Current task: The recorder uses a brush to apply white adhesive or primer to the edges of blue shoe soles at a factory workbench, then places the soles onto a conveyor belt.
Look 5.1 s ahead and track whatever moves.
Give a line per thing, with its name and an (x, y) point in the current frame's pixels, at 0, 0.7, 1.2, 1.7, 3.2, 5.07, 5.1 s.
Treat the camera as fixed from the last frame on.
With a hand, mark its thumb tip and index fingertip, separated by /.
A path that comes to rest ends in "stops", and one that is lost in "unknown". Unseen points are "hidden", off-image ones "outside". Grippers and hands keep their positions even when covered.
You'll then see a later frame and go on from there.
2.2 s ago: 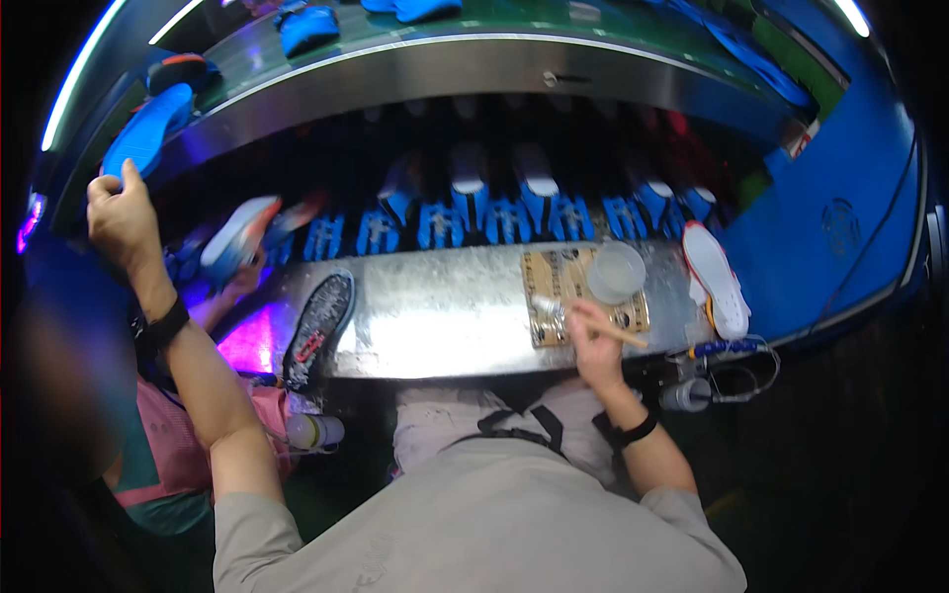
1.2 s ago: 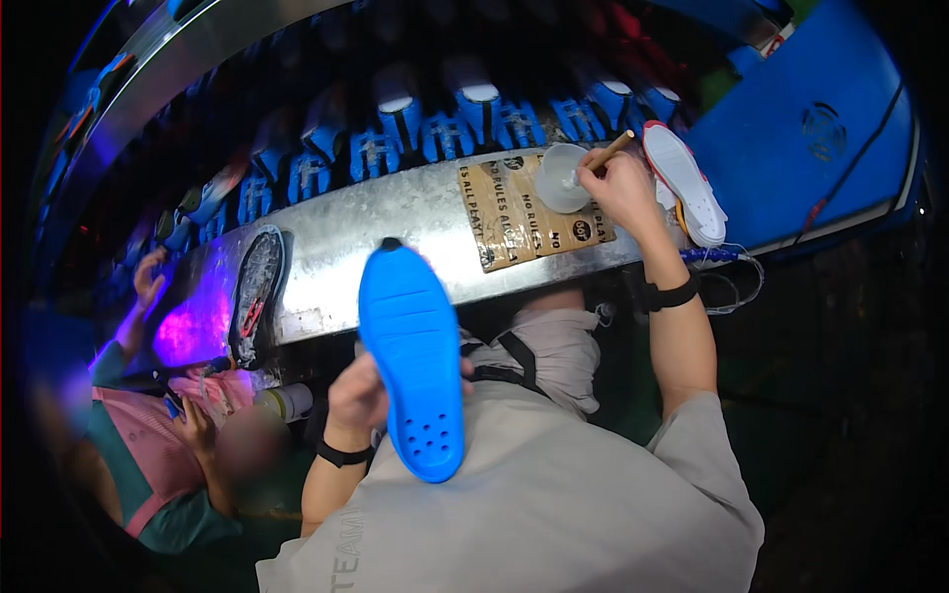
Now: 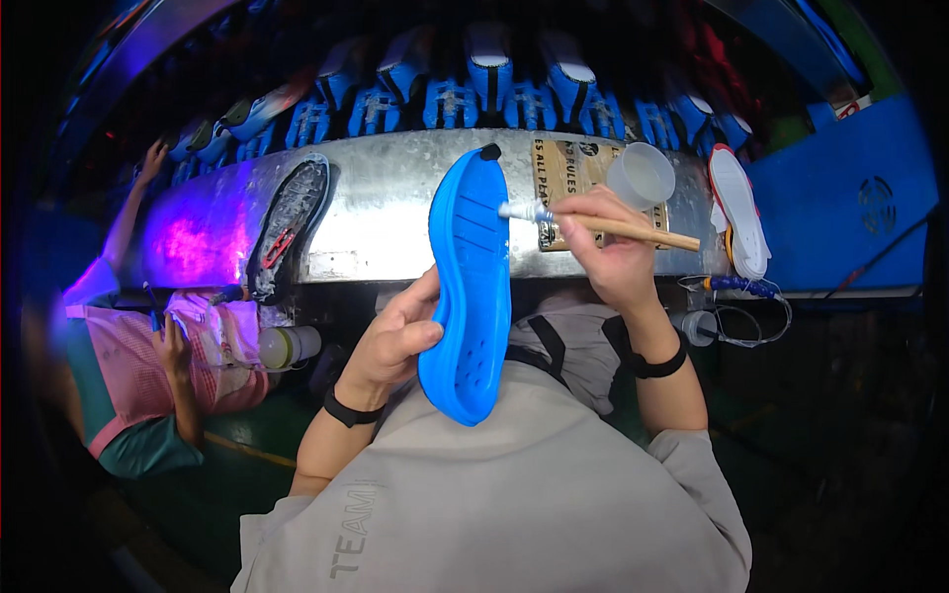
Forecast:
wooden-handled glue brush: (601, 225) (597, 279) (638, 275) (636, 274) (685, 165) (598, 270) (594, 267)
blue shoe sole: (467, 285) (448, 254) (429, 215) outside hidden hidden hidden
blue shoe sole: hidden hidden hidden hidden (404, 236) (423, 198) (424, 200)
left hand: (440, 330)/(471, 263) (421, 312)/(446, 229) (369, 240)/(412, 182) unknown
right hand: (559, 230)/(555, 219) (550, 288)/(545, 282) (609, 276)/(601, 266) (606, 275)/(598, 266) (668, 170)/(668, 170) (545, 277)/(539, 269) (547, 271)/(540, 261)

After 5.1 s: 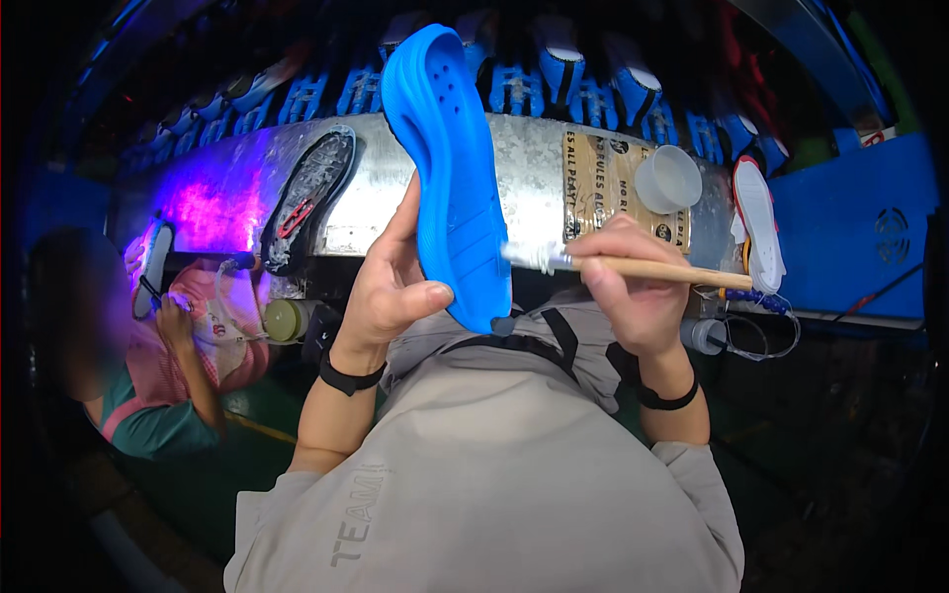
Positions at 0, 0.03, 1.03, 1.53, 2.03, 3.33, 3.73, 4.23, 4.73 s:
wooden-handled glue brush: (629, 267) (625, 263) (625, 238) (621, 246) (609, 249) (728, 192) (625, 223) (605, 239) (614, 279)
blue shoe sole: (452, 178) (454, 180) (478, 62) hidden hidden hidden hidden hidden hidden
blue shoe sole: hidden hidden hidden hidden hidden (456, 185) (479, 208) (480, 204) (467, 187)
left hand: (449, 291)/(441, 170) (451, 294)/(441, 170) (309, 20)/(483, 31) unknown
right hand: (575, 269)/(571, 260) (577, 263)/(572, 252) (609, 230)/(607, 217) (604, 238)/(602, 224) (593, 236)/(592, 222) (706, 184)/(706, 182) (590, 216)/(587, 202) (568, 233)/(566, 223) (571, 278)/(568, 274)

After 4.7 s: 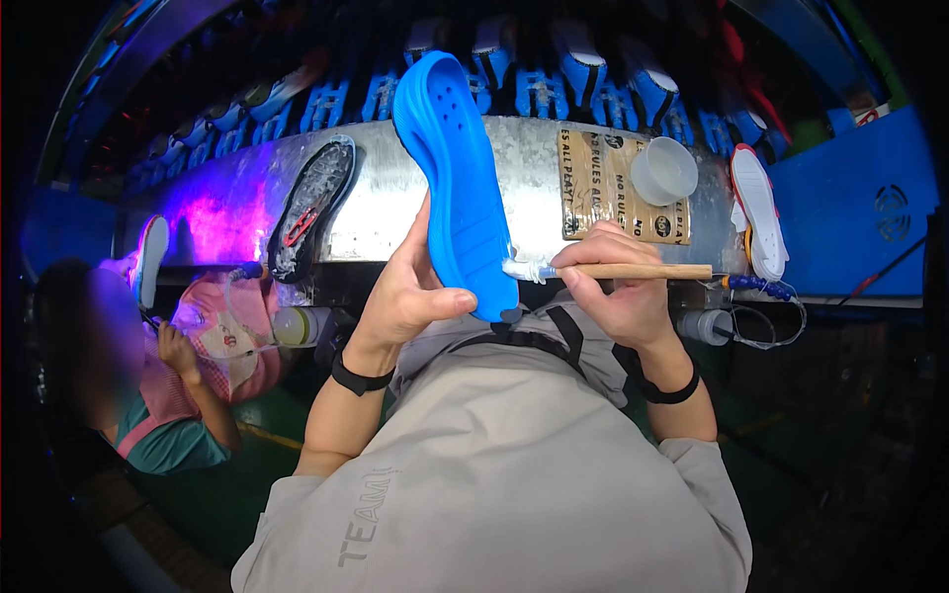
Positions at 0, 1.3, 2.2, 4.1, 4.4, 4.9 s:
wooden-handled glue brush: (609, 271) (648, 226) (623, 229) (716, 173) (722, 175) (625, 214)
blue shoe sole: (460, 188) (438, 190) hidden hidden hidden hidden
blue shoe sole: hidden hidden hidden (459, 299) (497, 292) (497, 279)
left hand: (480, 301)/(463, 183) (362, 242)/(471, 191) unknown
right hand: (567, 272)/(564, 268) (626, 223)/(616, 208) (612, 220)/(609, 209) (699, 171)/(698, 171) (704, 169)/(703, 170) (596, 213)/(590, 200)

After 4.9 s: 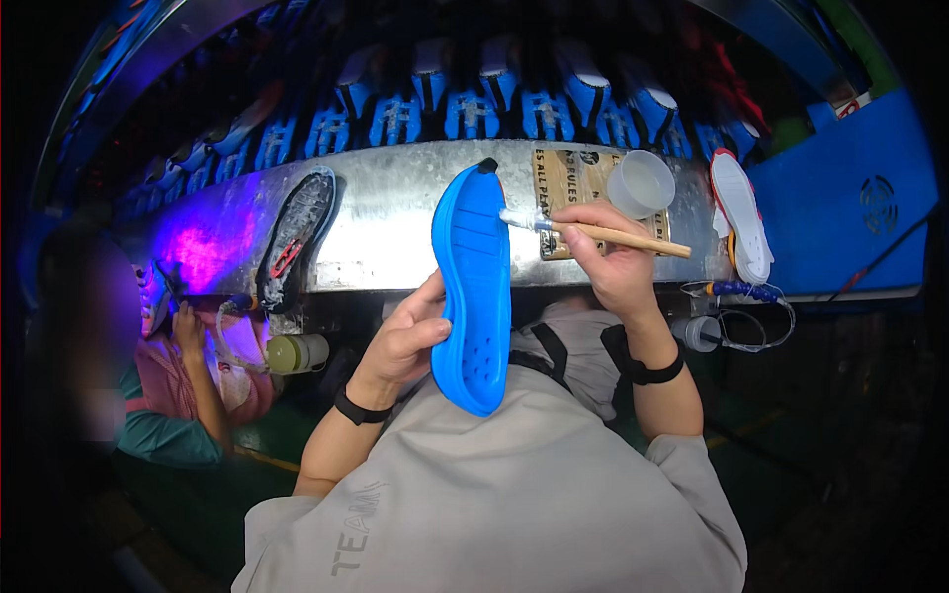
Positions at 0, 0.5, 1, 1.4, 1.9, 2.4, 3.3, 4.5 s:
wooden-handled glue brush: (596, 233) (599, 228) (589, 287) (618, 278) (613, 240) (629, 255) (698, 184) (584, 241)
blue shoe sole: (474, 303) (473, 290) (455, 271) (434, 250) outside outside hidden hidden
blue shoe sole: hidden hidden hidden hidden hidden (130, 39) (170, 130) (462, 291)
right hand: (566, 234)/(560, 221) (566, 228)/(562, 220) (552, 293)/(546, 288) (578, 281)/(567, 272) (598, 234)/(591, 226) (609, 244)/(602, 236) (677, 178)/(678, 178) (553, 241)/(549, 231)

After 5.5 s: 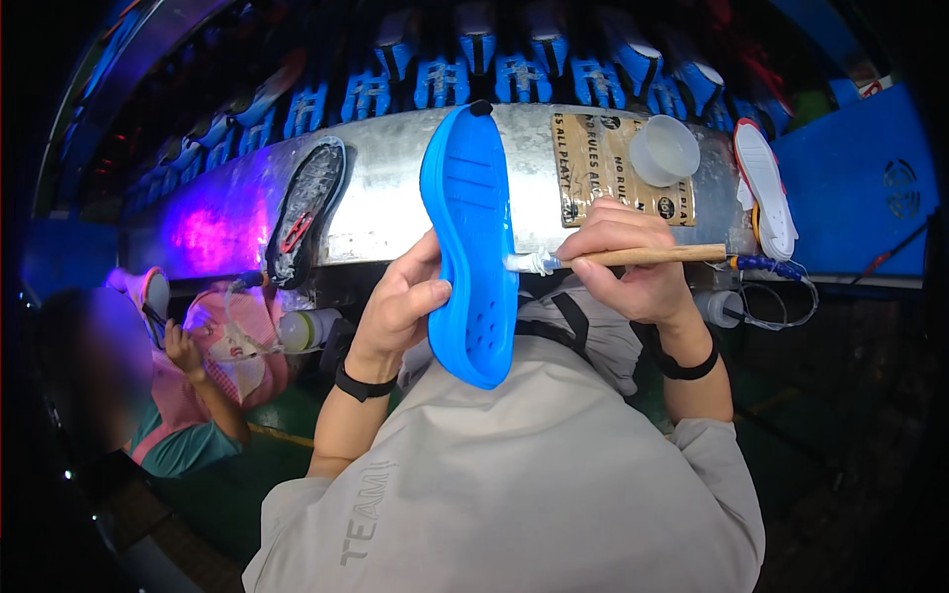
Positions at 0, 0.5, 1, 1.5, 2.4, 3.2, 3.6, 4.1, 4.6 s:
wooden-handled glue brush: (617, 256) (650, 231) (619, 219) (596, 228) (585, 234) (577, 230) (576, 229) (623, 205) (698, 140)
blue shoe sole: (470, 245) (419, 199) hidden hidden hidden hidden hidden hidden hidden
left hand: (449, 285)/(474, 221) (382, 212)/(424, 168) unknown
right hand: (577, 264)/(572, 260) (625, 233)/(615, 226) (596, 221)/(591, 215) (577, 223)/(574, 216) (566, 228)/(563, 220) (558, 223)/(559, 217) (556, 220)/(556, 216) (593, 189)/(592, 178) (685, 146)/(688, 148)

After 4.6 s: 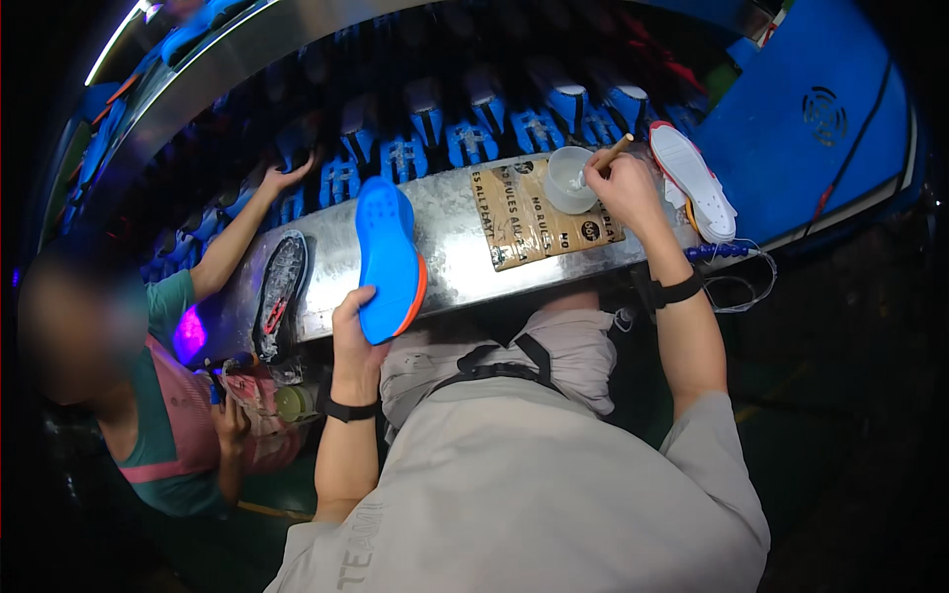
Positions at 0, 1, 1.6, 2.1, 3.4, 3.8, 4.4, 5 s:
wooden-handled glue brush: (603, 160) (496, 232) (485, 261) (497, 294) (549, 250) (548, 247) (542, 260) (622, 165)
blue shoe sole: (390, 261) (396, 271) (394, 275) (381, 265) (382, 268) outside outside hidden
blue shoe sole: hidden hidden hidden hidden (100, 141) (100, 141) (111, 131) (151, 176)
left hand: (367, 286)/(388, 272) (408, 345)/(402, 267) (398, 348)/(398, 269) (392, 342)/(384, 262) (324, 338)/(382, 276) (133, 47)/(180, 21) (105, 154)/(110, 158) (104, 264)/(98, 264)
right hand: (590, 170)/(597, 171) (474, 241)/(468, 230) (458, 268)/(456, 265) (468, 301)/(464, 301) (531, 249)/(526, 240) (539, 248)/(534, 242) (529, 260)/(525, 253) (592, 165)/(594, 164)

